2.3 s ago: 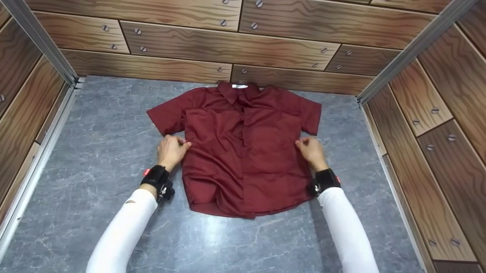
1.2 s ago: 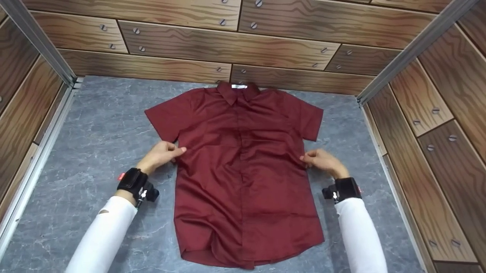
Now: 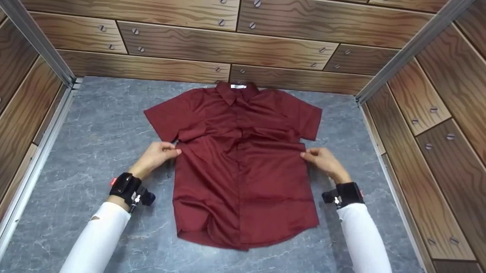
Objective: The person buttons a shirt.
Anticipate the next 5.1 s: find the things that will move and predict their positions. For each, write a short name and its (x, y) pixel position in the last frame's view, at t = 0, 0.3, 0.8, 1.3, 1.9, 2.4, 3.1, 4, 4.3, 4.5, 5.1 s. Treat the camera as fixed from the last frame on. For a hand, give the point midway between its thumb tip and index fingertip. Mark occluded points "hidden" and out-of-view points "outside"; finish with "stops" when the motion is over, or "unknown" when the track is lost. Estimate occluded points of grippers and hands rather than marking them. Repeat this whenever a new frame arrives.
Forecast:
dark red short-sleeved shirt: (239, 156) (241, 143) (239, 154) (240, 156) (239, 155) (240, 169) (241, 173) (241, 179) (242, 179) (241, 181) (241, 189)
left hand: (189, 156) (185, 142) (183, 169) (198, 164) (220, 165) (221, 169) (216, 152) (224, 144) (227, 149) (227, 150) (226, 157)
right hand: (309, 160) (318, 144) (314, 175) unknown

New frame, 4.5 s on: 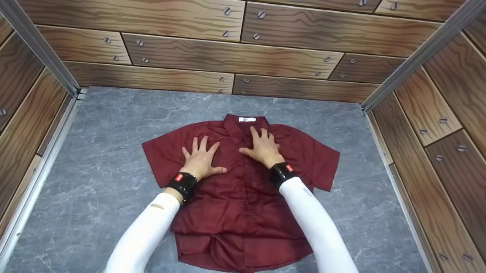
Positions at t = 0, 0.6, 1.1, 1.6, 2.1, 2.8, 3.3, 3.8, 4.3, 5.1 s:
left hand: (231, 160) (230, 168) (231, 155) (249, 144) (250, 149) (250, 149) (248, 150) (248, 153) (249, 157) (249, 157)
right hand: (253, 141) (250, 145) (250, 145) (250, 148) (250, 150) (251, 150) (254, 145) (252, 146) (265, 148) (270, 150)

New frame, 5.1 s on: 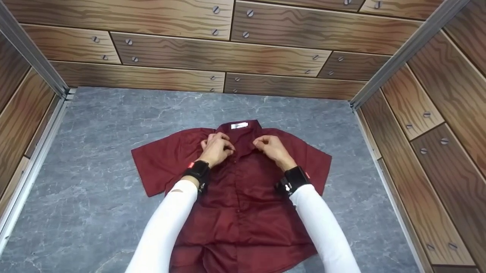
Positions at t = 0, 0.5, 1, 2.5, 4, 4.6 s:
left hand: (241, 155) (243, 148) (240, 150) (244, 148) (245, 141) (243, 139)
right hand: (261, 147) (251, 149) (249, 148) (248, 148) (252, 141) (251, 144)

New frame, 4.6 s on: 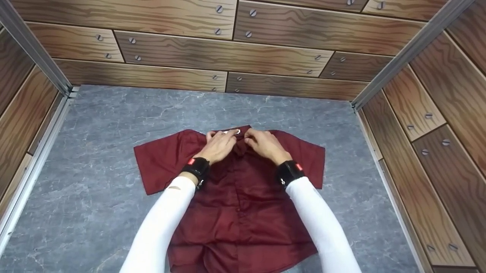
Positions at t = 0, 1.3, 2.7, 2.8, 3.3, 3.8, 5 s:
dark red short-sleeved shirt: (238, 198) (237, 194) (237, 187) stops
left hand: (244, 139) (232, 143) (233, 150) (236, 152) (237, 154) (242, 153) (244, 151)
right hand: (253, 143) (258, 141) (252, 152) (248, 153) (246, 155) (249, 154) (246, 151)

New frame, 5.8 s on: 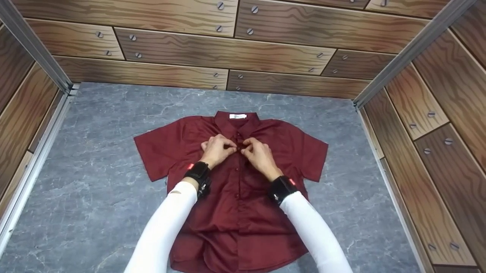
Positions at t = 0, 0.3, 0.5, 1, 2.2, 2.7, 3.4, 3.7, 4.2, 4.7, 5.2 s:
left hand: (244, 152) (244, 153) (244, 155) (244, 155) (245, 151) (244, 150) (243, 150) (244, 151) (231, 155) (222, 154) (224, 150)
right hand: (250, 151) (251, 153) (251, 153) (248, 153) (249, 150) (249, 151) (248, 152) (247, 154) (261, 153) (263, 159) unknown

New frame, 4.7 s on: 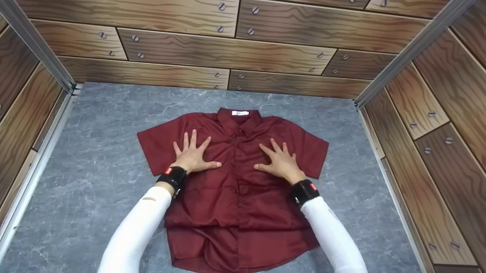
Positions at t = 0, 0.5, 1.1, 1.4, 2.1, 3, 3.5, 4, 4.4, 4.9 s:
dark red short-sleeved shirt: (238, 184) (239, 177) stops

